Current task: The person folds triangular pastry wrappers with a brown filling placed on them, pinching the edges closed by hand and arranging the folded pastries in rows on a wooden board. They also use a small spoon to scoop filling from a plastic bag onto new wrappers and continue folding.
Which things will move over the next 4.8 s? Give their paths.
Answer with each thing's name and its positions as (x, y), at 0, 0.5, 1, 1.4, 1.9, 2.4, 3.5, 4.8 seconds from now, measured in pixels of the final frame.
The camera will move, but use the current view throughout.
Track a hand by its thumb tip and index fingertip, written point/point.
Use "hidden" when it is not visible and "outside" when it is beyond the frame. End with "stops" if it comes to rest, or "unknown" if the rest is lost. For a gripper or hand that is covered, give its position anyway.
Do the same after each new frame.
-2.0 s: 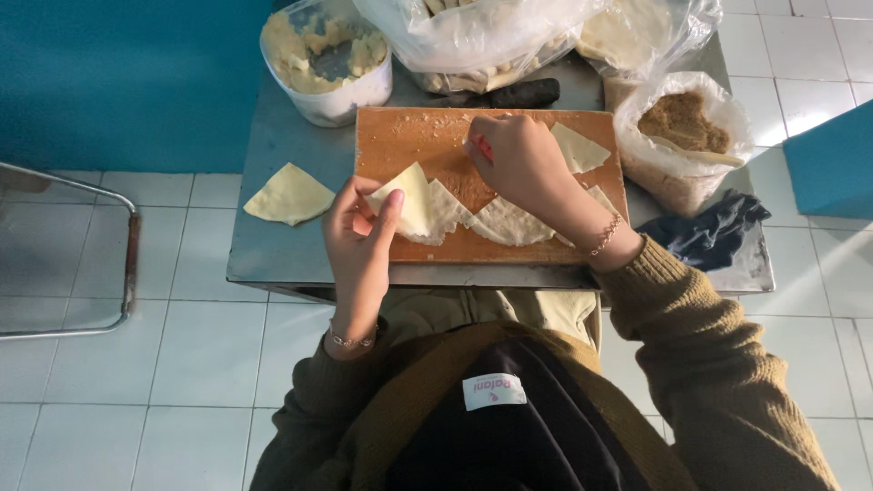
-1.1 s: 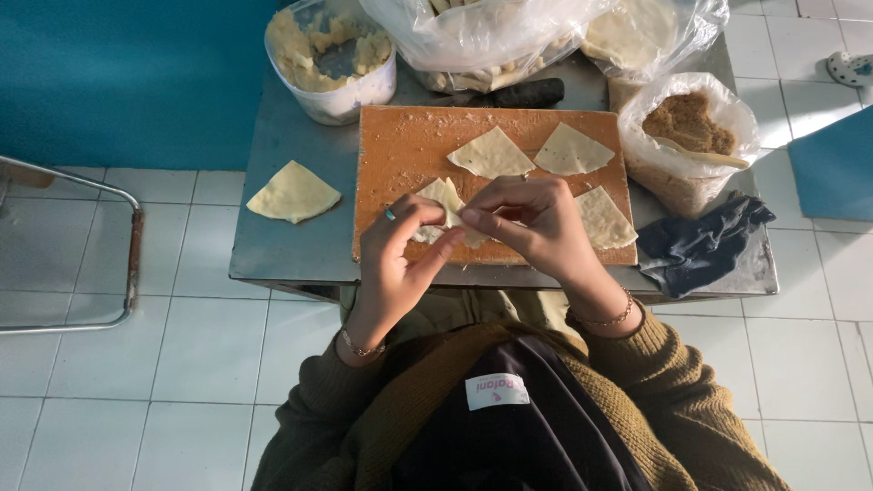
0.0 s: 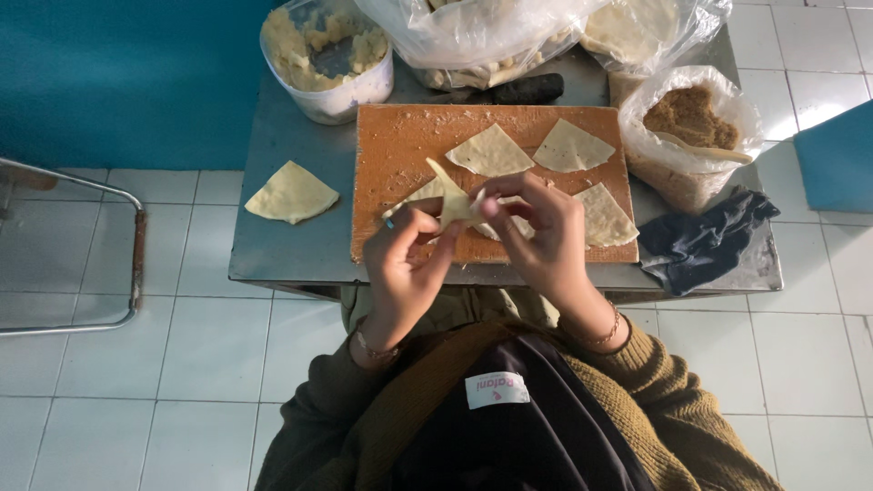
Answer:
triangular pastry wrapper: (456, 200) (475, 219) (473, 215) (454, 205) (475, 225) (507, 201) (401, 148) (404, 150)
pale yellow triangular pastry wrapper: hidden hidden hidden hidden hidden (461, 233) (328, 184) (305, 194)
left hand: (456, 227)/(444, 236) (482, 239)/(469, 241) (474, 238)/(463, 243) (465, 234)/(450, 237) (476, 243)/(459, 250) (434, 241)/(415, 248) (319, 170)/(310, 177) unknown
right hand: (482, 204)/(480, 191) (488, 199)/(487, 195) (499, 193)/(496, 191) (470, 219)/(474, 197) (491, 193)/(493, 189) (529, 163)/(529, 168) (418, 138)/(426, 133) (444, 152)/(445, 124)

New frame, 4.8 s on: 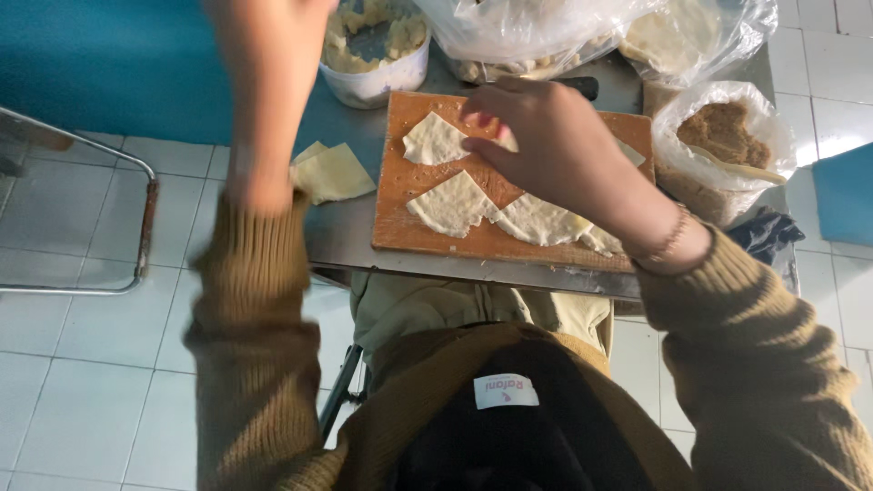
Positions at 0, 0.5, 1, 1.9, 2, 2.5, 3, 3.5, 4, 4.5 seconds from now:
right hand: (470, 147)/(474, 118) (494, 151)/(494, 130) (403, 73)/(384, 41) (460, 98)/(443, 67) (472, 124)/(448, 89) (463, 147)/(437, 131) (559, 121)/(552, 88) (559, 158)/(528, 130) (559, 160)/(531, 122) (556, 157)/(536, 127)

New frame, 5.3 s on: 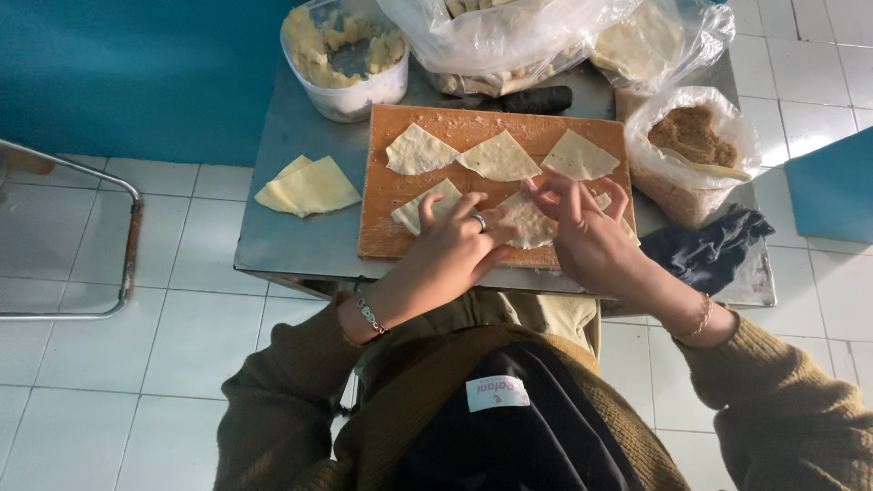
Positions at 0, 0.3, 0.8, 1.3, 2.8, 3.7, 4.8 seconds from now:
left hand: (501, 251)/(514, 233) (498, 249)/(513, 232) (499, 251)/(513, 234) (504, 249)/(514, 231) (522, 251)/(520, 226) (574, 268)/(579, 236) (573, 265)/(580, 234)
right hand: (564, 232)/(544, 181) (575, 218)/(552, 198) (565, 234)/(525, 209) (581, 186)/(557, 166) (394, 57)/(392, 26) (625, 252)/(608, 218) (633, 238)/(629, 204)

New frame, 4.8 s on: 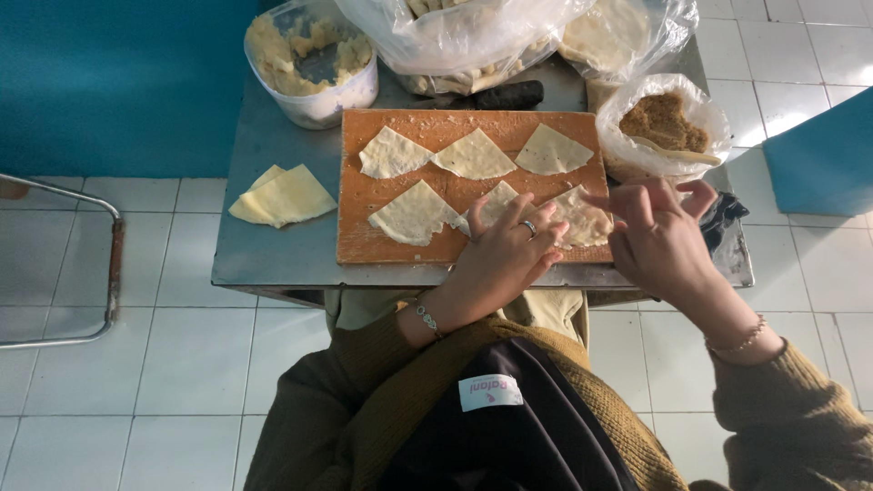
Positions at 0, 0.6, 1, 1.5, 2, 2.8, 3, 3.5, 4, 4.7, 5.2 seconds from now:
left hand: (558, 257)/(563, 226) (558, 256)/(564, 226) (558, 259)/(564, 227) (559, 254)/(560, 224) (544, 204)/(540, 165) (544, 201)/(540, 166) (542, 197)/(541, 164) (550, 200)/(541, 173) (323, 162)/(318, 166) (299, 160)/(295, 167) (300, 162)/(296, 171)
right hand: (615, 226)/(609, 193) (617, 229)/(593, 193) (625, 238)/(598, 210) (600, 141)/(602, 101) (584, 128)/(586, 100) (588, 153)/(558, 126) (569, 153)/(539, 122) (572, 147)/(562, 126) (326, 60)/(300, 8) (285, 69)/(265, 3) (324, 65)/(295, 19)

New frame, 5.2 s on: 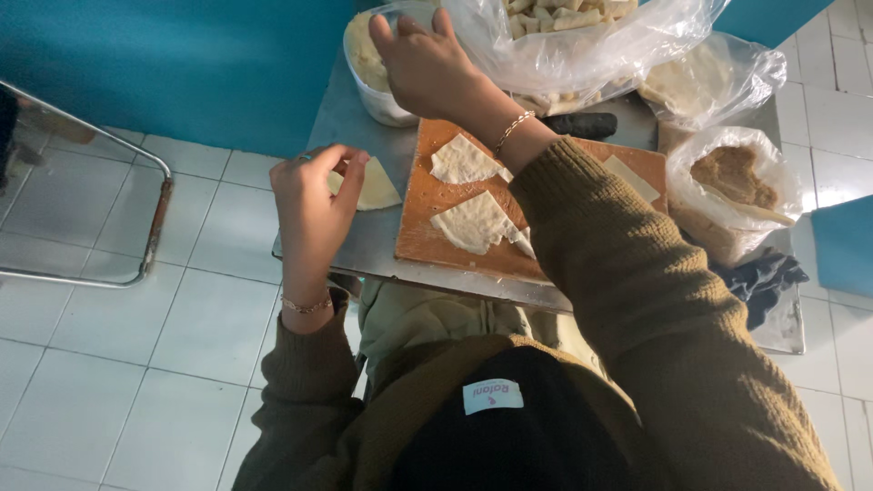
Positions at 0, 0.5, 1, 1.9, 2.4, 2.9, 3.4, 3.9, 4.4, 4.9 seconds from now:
left hand: (365, 154)/(358, 162) (432, 192)/(433, 182) (576, 262)/(581, 230) (586, 227)/(595, 196) (586, 222)/(593, 198) (521, 268)/(530, 244) (468, 260)/(475, 229) (468, 250)/(478, 224) (457, 254)/(467, 237) (463, 258)/(467, 242)
right hand: (399, 67)/(381, 19) (509, 108)/(507, 80) (669, 204)/(669, 179) (643, 187)/(616, 153) (628, 197)/(602, 173) (606, 231)/(614, 195) (521, 226)/(507, 187) (519, 233)/(492, 194) (515, 243)/(483, 220) (518, 246)/(504, 228)

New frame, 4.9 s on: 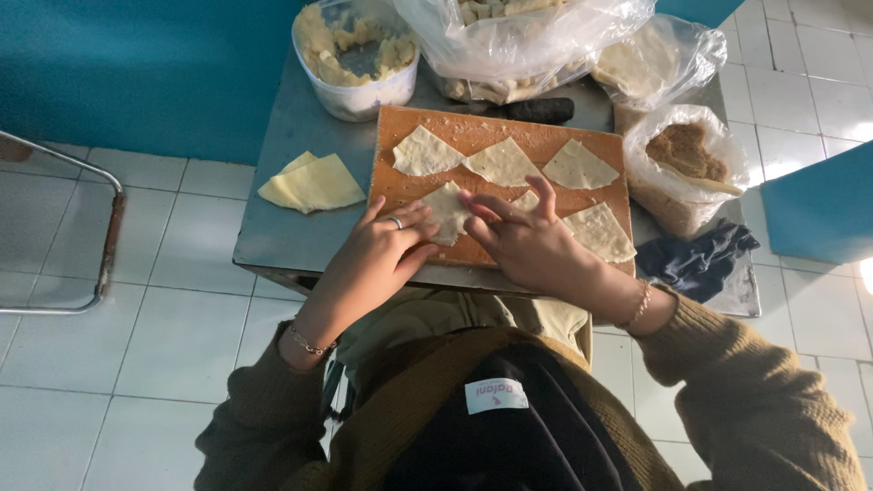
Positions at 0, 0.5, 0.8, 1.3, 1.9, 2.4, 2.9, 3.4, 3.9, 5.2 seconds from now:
small cream plastic spoon: (708, 184) (708, 184) (708, 184) (708, 184) (708, 184) (687, 168) (721, 160) (603, 209) (591, 229) (691, 174)
left hand: (435, 251)/(438, 236) (436, 253)/(435, 239) (430, 246)/(431, 235) (398, 228)/(403, 217) (395, 213)/(398, 212) (402, 217)/(407, 216) (405, 218)/(410, 217) (467, 239)/(473, 221) (497, 254)/(499, 234) (510, 243)/(511, 223)
right hand: (489, 236)/(474, 218) (471, 236)/(436, 190) (491, 221)/(467, 196) (434, 253)/(412, 235) (728, 213)/(749, 220) (687, 171)/(681, 172) (756, 171)/(740, 191) (627, 211)/(623, 223) (590, 252)/(604, 254) (690, 183)/(698, 188)

